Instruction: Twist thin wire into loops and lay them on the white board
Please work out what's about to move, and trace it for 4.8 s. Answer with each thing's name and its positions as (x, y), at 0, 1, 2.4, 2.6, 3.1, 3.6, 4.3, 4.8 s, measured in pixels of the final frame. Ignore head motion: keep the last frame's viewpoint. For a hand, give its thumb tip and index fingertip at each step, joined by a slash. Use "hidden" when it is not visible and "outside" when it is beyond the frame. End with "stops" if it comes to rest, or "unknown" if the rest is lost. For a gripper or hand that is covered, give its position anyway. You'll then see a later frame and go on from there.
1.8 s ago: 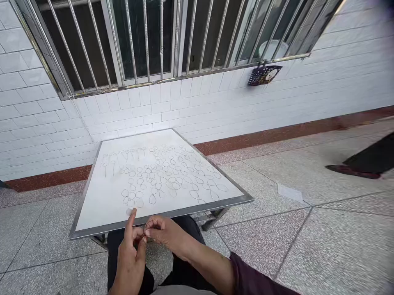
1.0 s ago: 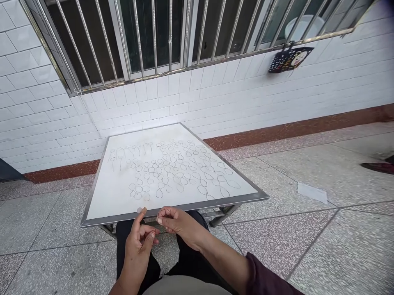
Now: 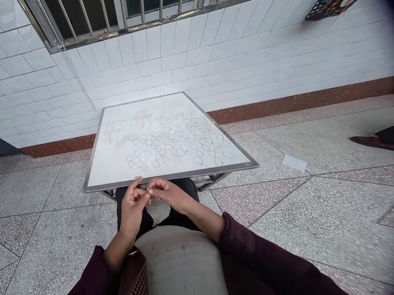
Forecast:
thin wire loop with twisted stem: (148, 193) (147, 189) (148, 189) (148, 189) (146, 187) (149, 185) (132, 181) (124, 180)
left hand: (149, 192)/(141, 177) (148, 189)/(139, 176) (142, 189)/(136, 178) (143, 189)/(136, 178) (144, 187)/(134, 175) (148, 190)/(141, 176) (132, 183)/(122, 172) (125, 183)/(115, 174)
right hand: (147, 190)/(149, 190) (147, 184)/(148, 185) (155, 181)/(158, 185) (154, 180)/(153, 183) (152, 179)/(148, 181) (150, 178)/(147, 179) (141, 197)/(143, 204) (136, 200)/(135, 195)

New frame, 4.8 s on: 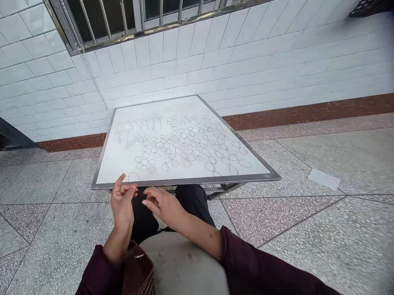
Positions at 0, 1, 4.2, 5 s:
thin wire loop with twisted stem: (134, 181) (128, 180) (120, 135) (120, 135)
left hand: (135, 184)/(125, 174) (128, 183)/(120, 175) (135, 139)/(132, 133) (134, 138)/(128, 131)

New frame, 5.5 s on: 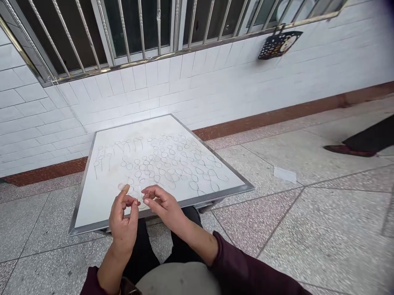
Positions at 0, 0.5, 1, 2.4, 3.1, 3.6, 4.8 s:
thin wire loop with twisted stem: (134, 195) (145, 215) (145, 223) (130, 229) (152, 233) stops
left hand: (135, 200)/(127, 186) (143, 215)/(136, 196) (146, 225)/(139, 204) (127, 221)/(116, 204) (154, 236)/(142, 209) (151, 234)/(144, 211) (149, 259)/(145, 233)
right hand: (145, 198)/(143, 194) (147, 216)/(146, 209) (150, 224)/(144, 222) (148, 243)/(142, 243) (153, 233)/(150, 229) (157, 226)/(157, 228) (160, 235)/(161, 240)

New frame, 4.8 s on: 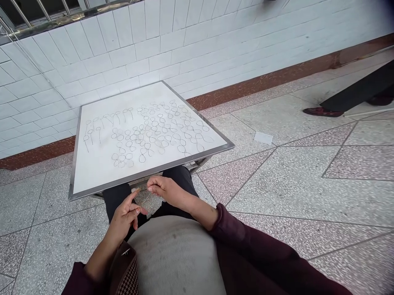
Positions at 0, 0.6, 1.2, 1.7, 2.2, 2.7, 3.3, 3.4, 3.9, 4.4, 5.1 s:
left hand: (141, 205)/(138, 190) (135, 195)/(132, 179) (145, 195)/(141, 181) (147, 198)/(145, 182) (144, 198)/(139, 179) (143, 194)/(138, 180) stops
right hand: (150, 188)/(151, 191) (150, 184)/(150, 187) (149, 187)/(149, 190) (148, 190)/(148, 195) (149, 188)/(150, 190) (146, 184)/(147, 188) (147, 181)/(145, 192) (147, 181)/(145, 192) (144, 189)/(139, 180) (140, 189)/(138, 190) (142, 187)/(138, 186)

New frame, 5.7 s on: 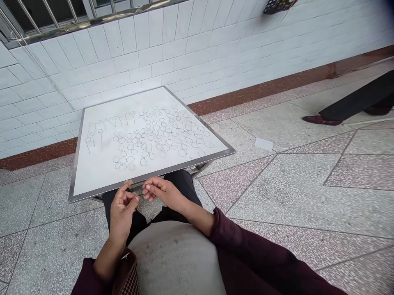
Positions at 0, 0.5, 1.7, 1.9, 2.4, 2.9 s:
thin wire loop with twisted stem: (140, 194) (138, 195) (134, 194) (135, 194) (134, 195) (137, 186)
left hand: (139, 195)/(131, 182) (137, 194)/(129, 182) (133, 184)/(127, 175) (134, 183)/(128, 174) (133, 185)/(128, 175) (136, 188)/(131, 179)
right hand: (145, 186)/(144, 189) (144, 188)/(145, 188) (131, 206)/(134, 206) (131, 207)/(133, 205) (133, 204)/(136, 203) (141, 182)/(140, 185)

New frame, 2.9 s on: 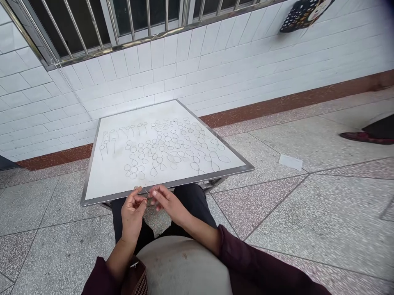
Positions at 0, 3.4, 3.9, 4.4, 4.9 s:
thin wire loop with twisted stem: (148, 196) (110, 148) stops
thin figure-eight wire piece: (127, 170) (127, 170) (127, 170) (127, 171) (139, 170)
left hand: (146, 198)/(141, 189) (114, 164)/(115, 159) (124, 168)/(121, 162) (123, 168)/(121, 160) (138, 174)/(138, 163)

